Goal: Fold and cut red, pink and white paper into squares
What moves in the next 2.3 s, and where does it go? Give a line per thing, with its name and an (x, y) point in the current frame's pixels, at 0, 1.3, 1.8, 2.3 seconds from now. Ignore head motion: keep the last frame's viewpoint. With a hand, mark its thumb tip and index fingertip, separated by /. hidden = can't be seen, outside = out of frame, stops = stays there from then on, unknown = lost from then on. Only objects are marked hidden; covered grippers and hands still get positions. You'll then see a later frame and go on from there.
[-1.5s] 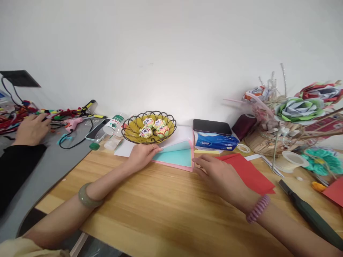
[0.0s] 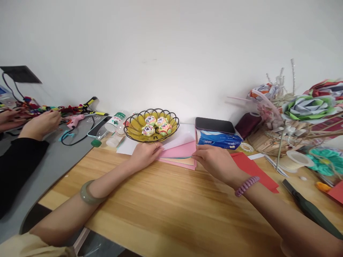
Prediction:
pink paper sheet: (180, 151) hidden hidden (215, 226)
left hand: (161, 148)/(161, 149) (164, 154)/(167, 152) outside outside

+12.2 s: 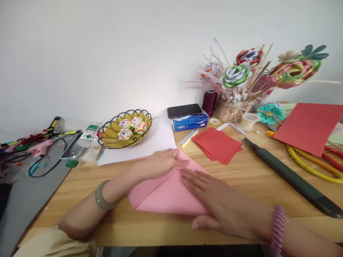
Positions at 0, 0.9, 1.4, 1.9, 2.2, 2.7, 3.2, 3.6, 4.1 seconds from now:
pink paper sheet: (169, 193) (199, 193) (199, 190) (186, 195) (187, 195) (183, 195) (187, 189) (184, 185) (183, 192)
left hand: (183, 162)/(183, 163) (177, 167)/(187, 164) (183, 166)/(186, 167) (185, 165)/(184, 168) (186, 162)/(184, 170) (186, 163)/(181, 171) outside/(266, 210) (256, 246)/(239, 208) (151, 252)/(159, 231)
right hand: (190, 230)/(180, 178) (139, 250)/(148, 209) (151, 250)/(164, 192) (235, 247)/(251, 200) (232, 244)/(244, 196) (263, 237)/(262, 199) (268, 242)/(276, 206) (269, 239)/(268, 203) (269, 246)/(271, 206)

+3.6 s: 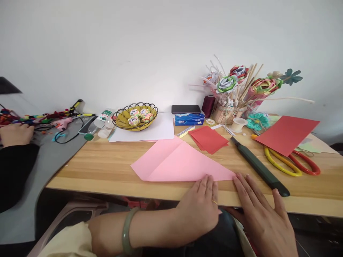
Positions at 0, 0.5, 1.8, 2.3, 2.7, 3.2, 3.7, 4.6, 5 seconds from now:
pink paper sheet: (177, 163) (175, 164) (192, 184) (134, 149) (191, 167) (203, 155) (202, 147) (197, 147) (196, 158)
left hand: (222, 207)/(215, 182) (145, 199)/(154, 183) (154, 200)/(162, 193) (144, 159)/(150, 156) unknown
right hand: (231, 203)/(235, 177) (230, 205)/(236, 178) (272, 229)/(248, 205) (232, 171)/(264, 137) (215, 165)/(211, 159) (214, 154)/(210, 153) (238, 161)/(218, 150) (233, 159)/(234, 166) (231, 166)/(233, 172)

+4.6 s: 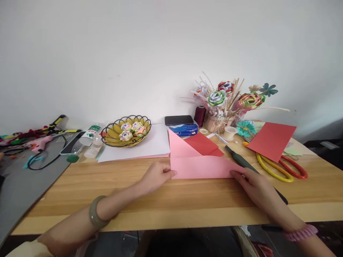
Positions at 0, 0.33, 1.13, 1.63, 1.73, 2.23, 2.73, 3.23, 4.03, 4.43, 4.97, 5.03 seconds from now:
pink paper sheet: (194, 161) (195, 173) (204, 192) (219, 171) (203, 170) (193, 184) (185, 177) (189, 168) (189, 165) stops
left hand: (176, 171)/(168, 180) (171, 187)/(173, 190) (206, 169)/(216, 168) (188, 143)/(187, 141) (179, 157)/(180, 156) (156, 193)/(171, 187) (144, 180)/(165, 179) (148, 190)/(164, 180) (160, 175)/(161, 168) (161, 168)/(155, 172) (160, 172)/(156, 174) (160, 171)/(156, 174)
right hand: (231, 171)/(232, 177) (230, 179)/(232, 185) (222, 179)/(221, 174) (250, 170)/(257, 147) (245, 175)/(237, 160) (226, 197)/(210, 190) (215, 184)/(210, 185) (214, 175)/(214, 182) (213, 174)/(218, 181) stops

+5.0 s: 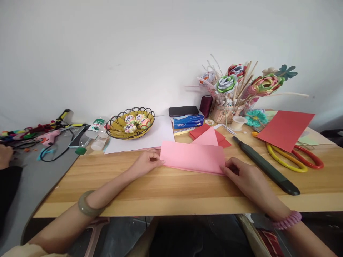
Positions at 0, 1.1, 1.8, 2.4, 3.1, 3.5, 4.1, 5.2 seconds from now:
left hand: (166, 162)/(161, 165) (165, 164)/(159, 166) (165, 164)/(159, 167) (164, 164)/(159, 167) (165, 163)/(158, 167) (163, 162)/(164, 159) (172, 165)/(192, 171) (183, 170)/(200, 172)
right hand: (222, 166)/(227, 172) (222, 167)/(229, 174) (224, 169)/(228, 175) (224, 169)/(227, 176) (224, 169)/(228, 175) (224, 169)/(221, 161) (226, 181)/(209, 170) (227, 183)/(207, 171)

